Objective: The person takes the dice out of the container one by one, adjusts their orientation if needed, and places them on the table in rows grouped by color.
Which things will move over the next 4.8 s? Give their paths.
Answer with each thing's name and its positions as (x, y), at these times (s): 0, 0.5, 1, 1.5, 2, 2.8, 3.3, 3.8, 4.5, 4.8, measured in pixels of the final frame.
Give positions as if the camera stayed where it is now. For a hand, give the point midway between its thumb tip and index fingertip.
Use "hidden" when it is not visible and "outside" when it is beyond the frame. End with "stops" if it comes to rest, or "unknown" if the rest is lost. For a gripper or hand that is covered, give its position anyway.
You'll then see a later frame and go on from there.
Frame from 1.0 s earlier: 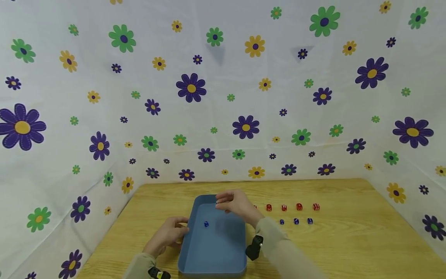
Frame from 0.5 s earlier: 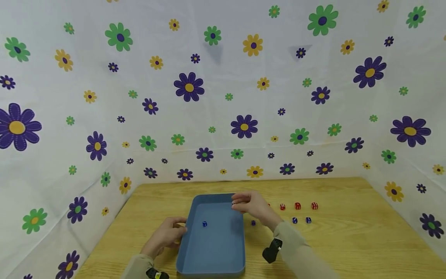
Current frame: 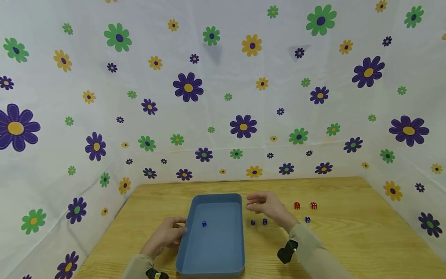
blue die: hidden (265, 204) (287, 209) (309, 214) (319, 218) stops
right hand: (240, 198) (255, 197) (276, 198) (294, 205) (303, 211) (306, 210) (311, 209) (305, 215) (279, 218) (265, 211)

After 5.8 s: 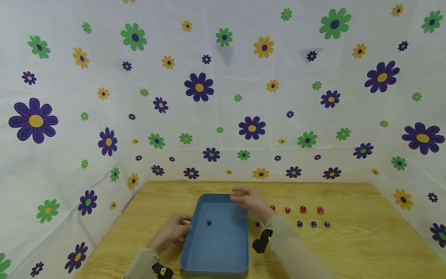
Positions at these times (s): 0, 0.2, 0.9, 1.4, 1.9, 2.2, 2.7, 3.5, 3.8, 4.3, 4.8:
blue die: (209, 222) (209, 222) (209, 222) (209, 222) (209, 219) hidden hidden (261, 212) (276, 217) (300, 220) (321, 217)
right hand: (224, 190) (215, 193) (203, 207) (202, 216) (202, 214) (203, 210) (216, 203) (250, 205) (265, 209) (286, 211) (306, 209)

